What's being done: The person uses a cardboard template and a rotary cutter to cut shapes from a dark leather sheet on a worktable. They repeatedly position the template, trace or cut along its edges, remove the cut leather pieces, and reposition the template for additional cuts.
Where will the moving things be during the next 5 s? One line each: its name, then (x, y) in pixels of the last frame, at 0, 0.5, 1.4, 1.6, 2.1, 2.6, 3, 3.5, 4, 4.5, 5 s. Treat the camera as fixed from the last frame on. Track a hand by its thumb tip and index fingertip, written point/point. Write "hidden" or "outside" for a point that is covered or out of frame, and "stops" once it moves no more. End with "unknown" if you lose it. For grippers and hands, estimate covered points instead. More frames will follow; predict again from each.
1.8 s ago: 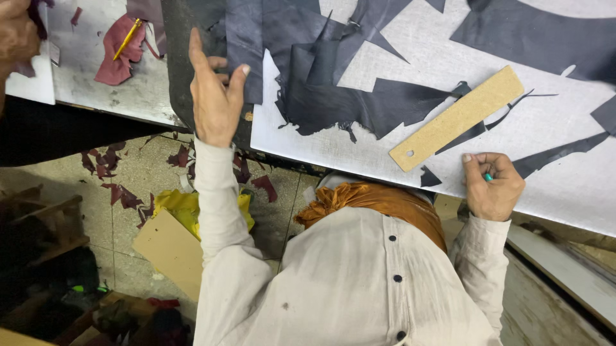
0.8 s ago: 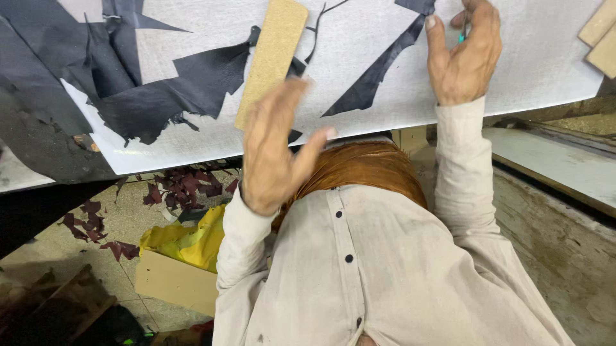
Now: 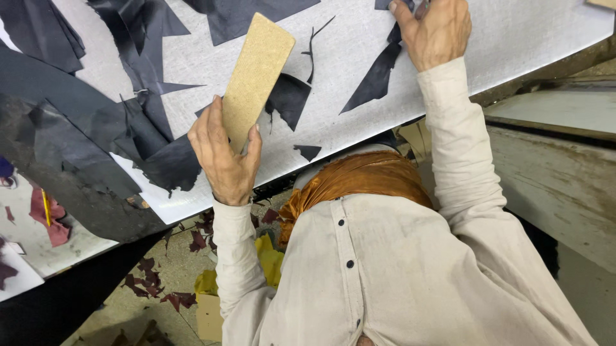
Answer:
tan cardboard template with hole: (252, 85) (304, 15) outside outside outside outside outside outside outside outside outside
teal-handled cutter: (451, 6) outside outside outside outside outside outside outside outside outside outside
left hand: (254, 127)/(216, 99) (283, 52)/(263, 2) (257, 33)/(240, 14) (256, 29)/(241, 11) (255, 23)/(241, 3) (255, 23)/(244, 4) (259, 23)/(248, 5) (259, 24)/(251, 4) (260, 21)/outside (267, 22)/outside (265, 21)/outside
right hand: (400, 3)/(420, 0) outside outside (415, 2)/outside outside outside outside (388, 1)/outside outside outside outside

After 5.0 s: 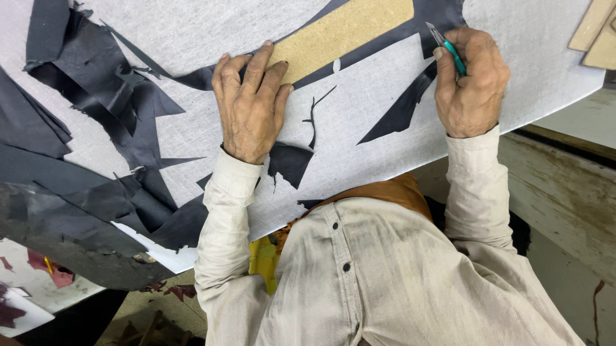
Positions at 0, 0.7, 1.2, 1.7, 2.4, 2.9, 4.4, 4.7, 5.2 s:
tan cardboard template with hole: (342, 37) (344, 34) (335, 35) (337, 34) (372, 9) (332, 33) (390, 32) (396, 35) (388, 34)
teal-handled cutter: (450, 52) (428, 59) (361, 34) (368, 42) (345, 6) hidden hidden hidden hidden
left hand: (290, 86)/(282, 67) (306, 85)/(300, 56) (383, 106)/(341, 48) (389, 114)/(344, 51) (388, 121)/(339, 61) (385, 107)/(340, 47) (343, 41)/(400, 3) (337, 48)/(397, 5) (334, 55)/(398, 3)
right hand: (447, 52)/(450, 45) (420, 56)/(421, 50) (364, 35)/(359, 28) (371, 44)/(366, 35) (284, 54)/(265, 37) outside (310, 98)/(310, 87) (313, 93)/(313, 92) (360, 96)/(354, 89)

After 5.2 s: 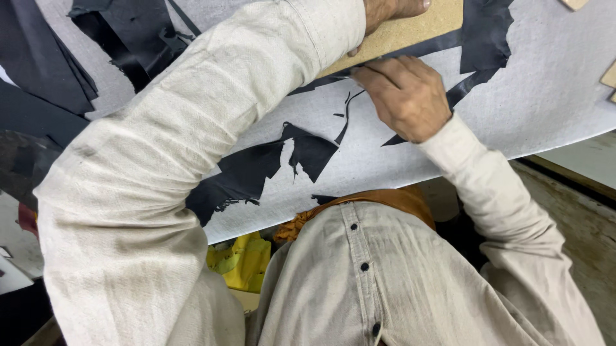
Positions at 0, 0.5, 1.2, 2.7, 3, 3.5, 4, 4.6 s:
tan cardboard template with hole: (395, 37) (406, 32) (396, 40) (445, 41) (475, 72) (496, 154) (313, 263) (313, 263)
teal-handled cutter: hidden (436, 94) (459, 91) outside (522, 54) (566, 67) (421, 145) (392, 150)
rectangular dark leather strip: hidden hidden hidden hidden (400, 39) (464, 23) (323, 184) (116, 188)
small dark leather offcut: hidden hidden hidden (531, 51) (558, 15) (510, 66) stops
left hand: (342, 48)/(408, 9) (338, 56)/(411, 12) (341, 57)/(412, 15) (369, 34)/(417, 22) (386, 99)/(416, 72) (424, 164)/(427, 118) (314, 203)/(315, 186) (104, 206)/(6, 220)
right hand: (363, 82)/(358, 73) (368, 100)/(361, 90) (380, 85)/(380, 77) (575, 39)/(580, 43) (499, 42)/(526, 24) (536, 51)/(554, 49) (392, 138)/(397, 132) (370, 149)/(383, 143)

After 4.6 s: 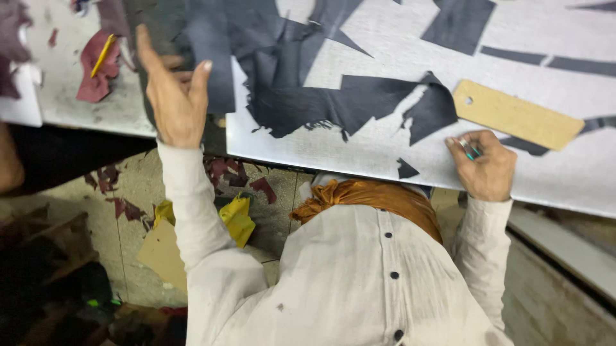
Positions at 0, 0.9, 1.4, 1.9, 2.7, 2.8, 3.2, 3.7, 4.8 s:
tan cardboard template with hole: (518, 114) (503, 108) (578, 88) (578, 88) (578, 88) (578, 88) outside hidden (471, 111)
teal-handled cutter: (470, 151) (514, 149) (440, 120) (594, 126) (578, 171) (606, 169) outside hidden (517, 173)
large ragged dark leather piece: (327, 106) (327, 106) (327, 106) (346, 99) (405, 95) (415, 102) (425, 100) (375, 95) (361, 87)
left hand: (203, 59)/(125, 15) outside (418, 228)/(421, 191) (376, 164)/(363, 109) (484, 184)/(479, 109) (498, 185)/(493, 108) (501, 178)/(511, 112) (413, 162)/(387, 111) (395, 124)/(400, 112)
right hand: (449, 141)/(463, 141) (499, 140)/(530, 118) (424, 111)/(445, 88) (562, 117)/(562, 114) (564, 147)/(604, 131) (598, 148)/outside outside unknown

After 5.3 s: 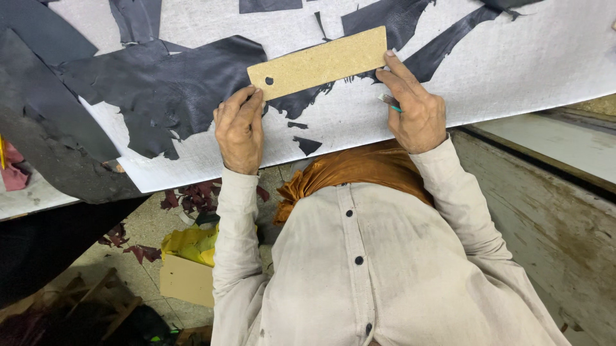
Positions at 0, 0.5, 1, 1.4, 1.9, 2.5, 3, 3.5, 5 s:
tan cardboard template with hole: (318, 63) (319, 62) (318, 66) (321, 60) (333, 54) (319, 57) (308, 51) (319, 54) (355, 55)
teal-handled cutter: (394, 106) (408, 105) (432, 82) (346, 88) (333, 84) (428, 41) (383, 25) (393, 64) (291, 109)
left hand: (263, 102)/(261, 91) (259, 103)/(258, 90) (262, 106)/(257, 89) (280, 76)/(272, 70) (282, 62)/(279, 47) (281, 62)/(278, 48) (310, 76)/(346, 34) (333, 95)/(338, 53) (317, 51)/(331, 32)
right hand: (398, 96)/(383, 74) (409, 92)/(399, 67) (435, 90)/(434, 72) (360, 95)/(350, 87) (275, 102)/(265, 95) (435, 51)/(436, 43) (383, 43)/(385, 21) (387, 68)/(384, 59) (286, 106)/(285, 92)

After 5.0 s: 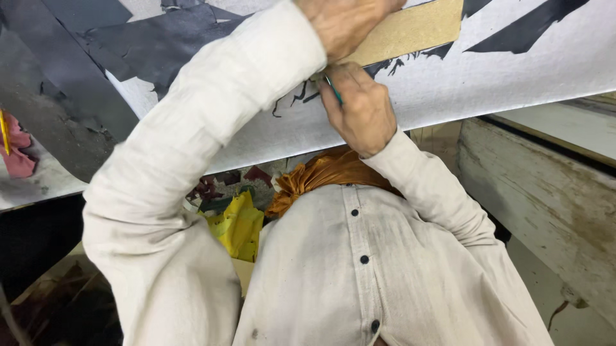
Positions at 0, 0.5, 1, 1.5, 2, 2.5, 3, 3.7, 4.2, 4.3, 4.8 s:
tan cardboard template with hole: (397, 37) (401, 37) (408, 74) (367, 78) (367, 78) (367, 78) (403, 80) (408, 63) outside outside (535, 21)
teal-handled cutter: (333, 89) (324, 97) (476, 36) (443, 10) (437, 8) (396, 90) (342, 112) (422, 91) (513, 36) (514, 37) (420, 33)
large ragged dark leather piece: (164, 46) (164, 46) (164, 46) (164, 46) (164, 46) (164, 46) (164, 46) (218, 56) (294, 61) (301, 60) (326, 55)
rectangular dark leather strip: hidden hidden (375, 23) (350, 28) (339, 25) (385, 39) (133, 104) (66, 74) stops
left hand: (363, 28)/(381, 7) (366, 31)/(381, 18) (368, 101)/(375, 69) (308, 65)/(247, 22) (310, 68)/(249, 22) (300, 116)/(251, 49) (114, 108)/(109, 92) (280, 77)/(279, 58) (374, 82)/(357, 48) (377, 102)/(347, 53) (262, 57)/(240, 38)
right hand: (328, 85)/(329, 70) (333, 117)/(329, 99) (447, 26)/(469, 7) (414, 21)/(433, 6) (414, 19)/(424, 19) (364, 90)/(371, 77) (324, 102)/(328, 85) (406, 86)/(421, 61) (500, 39)/(522, 14) (499, 40)/(523, 13) (404, 34)/(420, 27)

